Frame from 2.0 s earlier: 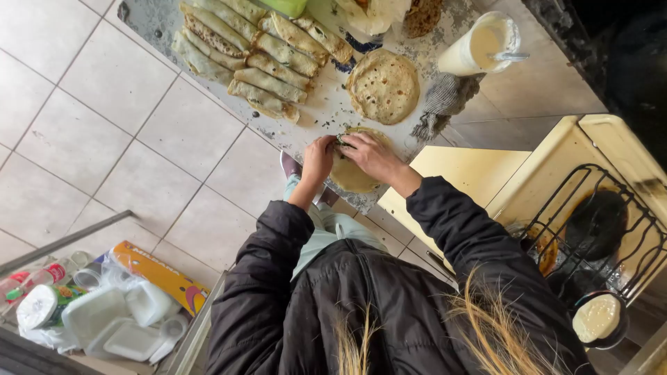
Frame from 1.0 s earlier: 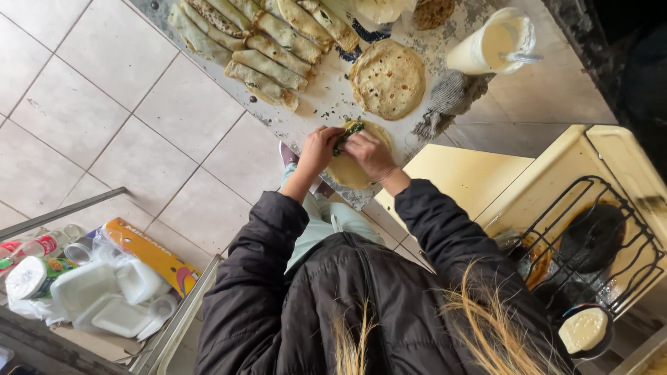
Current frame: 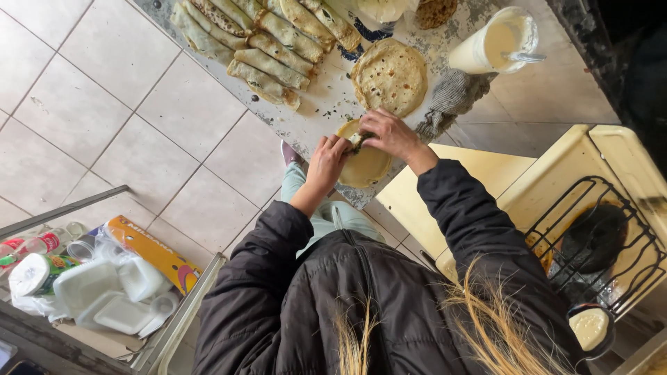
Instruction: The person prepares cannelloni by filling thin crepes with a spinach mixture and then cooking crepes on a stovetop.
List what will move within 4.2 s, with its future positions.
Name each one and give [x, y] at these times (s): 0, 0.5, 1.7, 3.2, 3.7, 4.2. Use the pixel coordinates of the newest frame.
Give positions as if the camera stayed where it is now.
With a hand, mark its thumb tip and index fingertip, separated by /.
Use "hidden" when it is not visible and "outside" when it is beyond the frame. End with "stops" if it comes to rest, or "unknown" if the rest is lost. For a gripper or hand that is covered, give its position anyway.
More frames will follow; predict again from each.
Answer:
thin crepe: [363, 161] [362, 160] [360, 166] [292, 90] outside outside
left hand: [349, 154]/[350, 146] [354, 160]/[350, 148] [360, 182]/[354, 166] [281, 90]/[278, 77] outside outside
right hand: [363, 141]/[364, 131] [364, 150]/[362, 136] [378, 170]/[369, 157] [315, 91]/[311, 91] [261, 4]/outside outside

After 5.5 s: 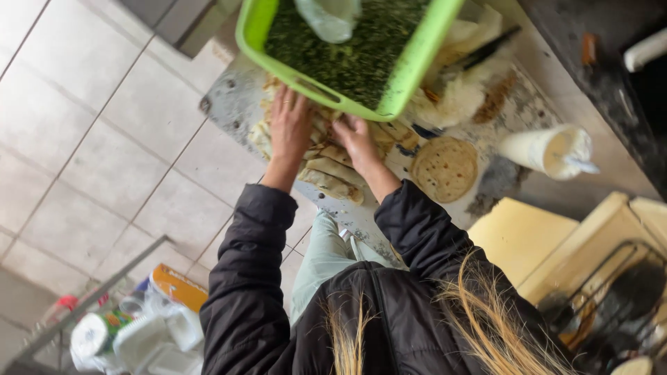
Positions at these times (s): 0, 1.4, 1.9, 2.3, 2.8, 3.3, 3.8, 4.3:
thin crepe: [316, 112] [306, 93] stops
handful of spinach filling: hidden hidden hidden [359, 83] [363, 89] [426, 131] [424, 224] [422, 219]
left hand: [312, 110]/[307, 88] [413, 215]/[416, 208] [410, 226]/[412, 214] [411, 218]/[413, 212] [415, 213]/[415, 209] [406, 208]/[417, 201] [414, 211]/[422, 207] [417, 211]/[420, 206]
right hand: [338, 121]/[337, 111] [450, 199]/[454, 194] [365, 103]/[348, 56] [363, 91]/[354, 77] [351, 93]/[344, 83] [417, 134]/[408, 126] [432, 238]/[421, 229] [423, 232]/[422, 228]

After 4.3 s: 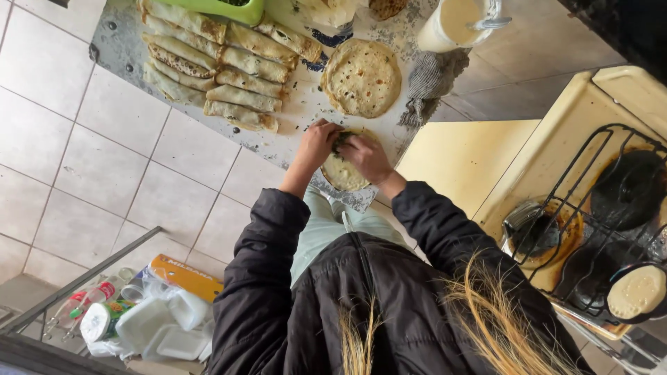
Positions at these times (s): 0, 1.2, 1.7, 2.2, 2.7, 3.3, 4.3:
thin crepe: [347, 167] [353, 164] [356, 166] [355, 171] [357, 171] [355, 175] [338, 148]
handful of spinach filling: [342, 141] [349, 142] [350, 152] hidden hidden hidden hidden
left hand: [337, 133]/[340, 128] [348, 154]/[342, 141] [344, 162]/[343, 151] [343, 167]/[345, 159] [345, 160]/[345, 148] [350, 182]/[350, 173] [331, 162]/[325, 141]
right hand: [343, 153]/[340, 149] [358, 144]/[357, 135] [362, 146]/[353, 138] [361, 159]/[361, 155] [362, 151]/[350, 136] [357, 174]/[354, 160] [335, 147]/[333, 151]

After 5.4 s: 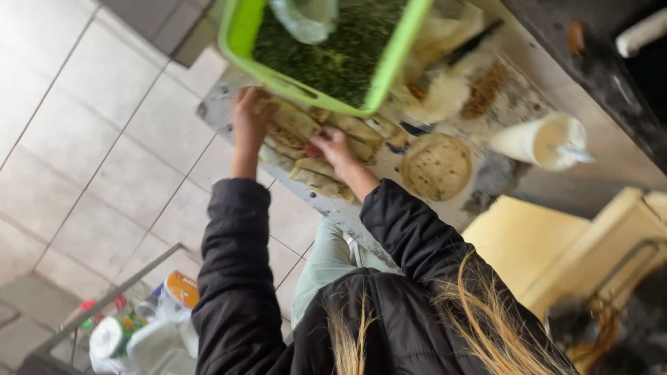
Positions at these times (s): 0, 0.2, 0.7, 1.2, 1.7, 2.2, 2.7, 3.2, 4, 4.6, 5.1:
thin crepe: [437, 167] [437, 167] [442, 166] [450, 162] [406, 189] [388, 213] [401, 233] [374, 245] [395, 240] [399, 229] [399, 229]
small clump of spinach: [444, 228] [444, 228] [444, 228] [444, 228] [432, 225] [426, 213] [408, 218] [440, 223] hidden hidden hidden
left hand: [274, 107]/[265, 97] [289, 117]/[291, 108] [434, 158]/[435, 143] [450, 184]/[448, 181] [418, 194]/[416, 192] [413, 228]/[414, 223] [389, 217]/[384, 201] [414, 248]/[401, 246] [391, 207]/[392, 201] [393, 207]/[402, 190] [402, 195]/[407, 183]
right hand: [311, 134]/[309, 133] [359, 161]/[357, 153] [464, 157]/[469, 141] [463, 182]/[463, 177] [428, 235]/[443, 216] [422, 220]/[423, 215] [414, 225]/[410, 218] [452, 229]/[446, 221] [405, 227]/[407, 223] [285, 59]/[287, 41] [313, 61]/[306, 46]

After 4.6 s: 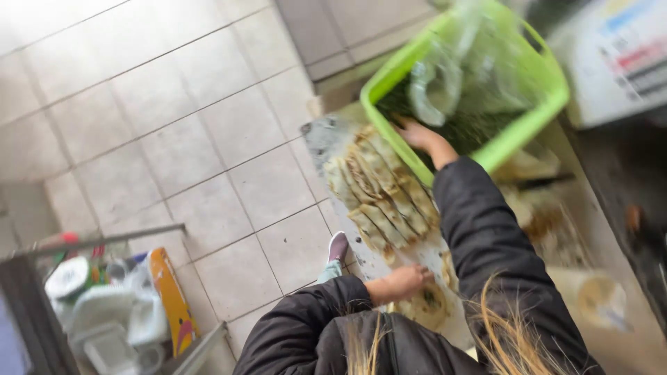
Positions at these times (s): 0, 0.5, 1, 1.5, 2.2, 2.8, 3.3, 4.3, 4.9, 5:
handful of spinach filling: hidden hidden [424, 121] [465, 196] [427, 295] [433, 299] [436, 302] [433, 302] [425, 299] [426, 299]
left hand: [416, 289]/[431, 277] [426, 282]/[435, 274] [423, 282]/[431, 272] [416, 282]/[420, 279] [414, 292]/[436, 287] [422, 308]/[439, 285] [427, 302]/[440, 293] [422, 296]/[432, 292] [426, 302]/[427, 293] [422, 298]/[420, 289]
right hand: [388, 125]/[392, 113] [401, 136]/[400, 123] [414, 124]/[419, 111] [461, 201]/[465, 188] [435, 318]/[431, 300] [437, 317]/[444, 310] [441, 313]/[455, 308] [413, 317]/[418, 303] [476, 185]/[491, 183] [431, 171]/[441, 172]

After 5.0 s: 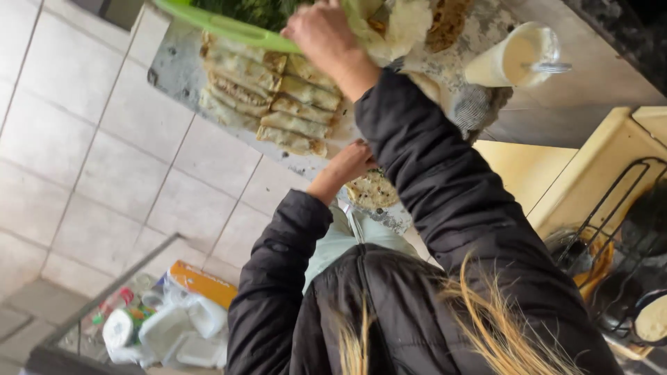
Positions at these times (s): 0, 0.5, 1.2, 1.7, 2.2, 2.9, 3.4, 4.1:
thin crepe: [373, 185] [376, 184] [379, 194] [376, 188] [374, 194] [365, 170] [244, 100] [233, 87]
left hand: [376, 166]/[370, 158] [367, 175]/[379, 150] [373, 190]/[376, 181] [371, 178]/[378, 168] [370, 204]/[372, 196] [360, 177]/[362, 163] [239, 103]/[232, 90] [234, 89]/[225, 72]
right hand: [282, 36]/[297, 29] [383, 171]/[384, 151] [385, 191]/[393, 176] [377, 183]/[386, 170] [374, 201]/[379, 185] [367, 184]/[372, 167] [263, 106]/[261, 98] [329, 115]/[331, 104]

